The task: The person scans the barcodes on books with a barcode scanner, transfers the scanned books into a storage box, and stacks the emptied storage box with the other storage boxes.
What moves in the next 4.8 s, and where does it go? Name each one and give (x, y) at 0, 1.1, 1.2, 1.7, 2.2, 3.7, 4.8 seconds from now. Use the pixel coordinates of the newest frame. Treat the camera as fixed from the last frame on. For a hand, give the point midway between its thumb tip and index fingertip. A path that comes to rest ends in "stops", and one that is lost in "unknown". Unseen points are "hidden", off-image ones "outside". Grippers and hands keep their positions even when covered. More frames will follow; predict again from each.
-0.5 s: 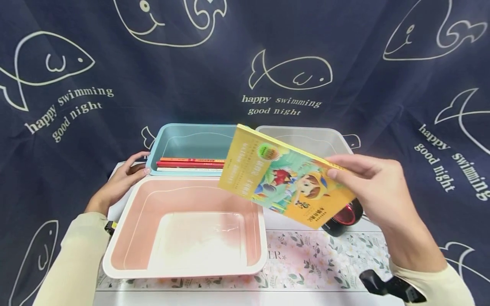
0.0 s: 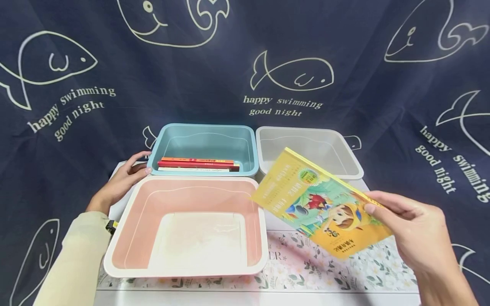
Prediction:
yellow illustrated children's book: (323, 204) (338, 269) (339, 269) (339, 251) (329, 187) (223, 120) (201, 143)
right hand: (370, 201) (377, 272) (377, 271) (375, 249) (377, 181) (252, 104) (222, 131)

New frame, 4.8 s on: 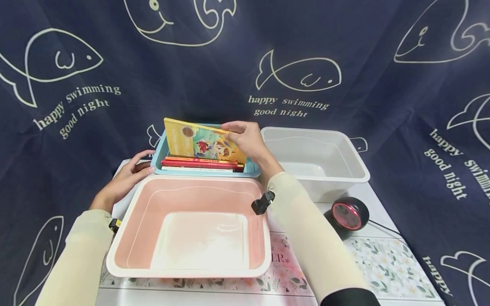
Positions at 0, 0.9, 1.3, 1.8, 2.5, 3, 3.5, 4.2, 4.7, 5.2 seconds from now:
yellow illustrated children's book: (205, 143) (196, 157) (198, 158) (203, 158) stops
pink plastic storage box: (191, 225) (191, 225) (191, 225) (191, 225) (191, 225) (191, 225) (192, 227) (200, 233) (219, 229) (254, 205)
left hand: (157, 159) (157, 160) (157, 160) (154, 158) (124, 210) (127, 230) (127, 229) (129, 238) (136, 235) (163, 206)
right hand: (227, 131) (218, 157) (220, 159) (222, 151) (265, 204) (269, 231) (269, 231) (278, 233) (311, 233) (355, 211)

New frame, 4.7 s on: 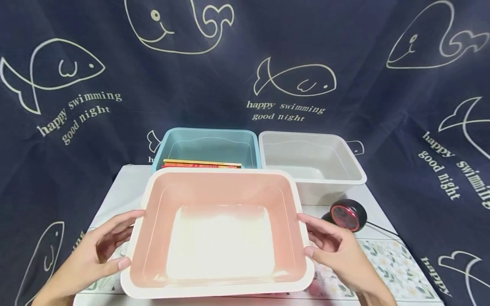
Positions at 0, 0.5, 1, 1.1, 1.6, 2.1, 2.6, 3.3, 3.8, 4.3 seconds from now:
pink plastic storage box: (219, 231) (253, 208) (285, 178) (287, 175) (300, 155) (317, 139) (326, 134) (324, 135) (316, 145) (313, 150)
left hand: (138, 238) (164, 209) (199, 180) (205, 174) (227, 148) (255, 124) (272, 117) (275, 119) (271, 134) (271, 143)
right hand: (309, 234) (351, 212) (379, 179) (383, 175) (390, 153) (398, 136) (400, 127) (391, 126) (372, 140) (362, 147)

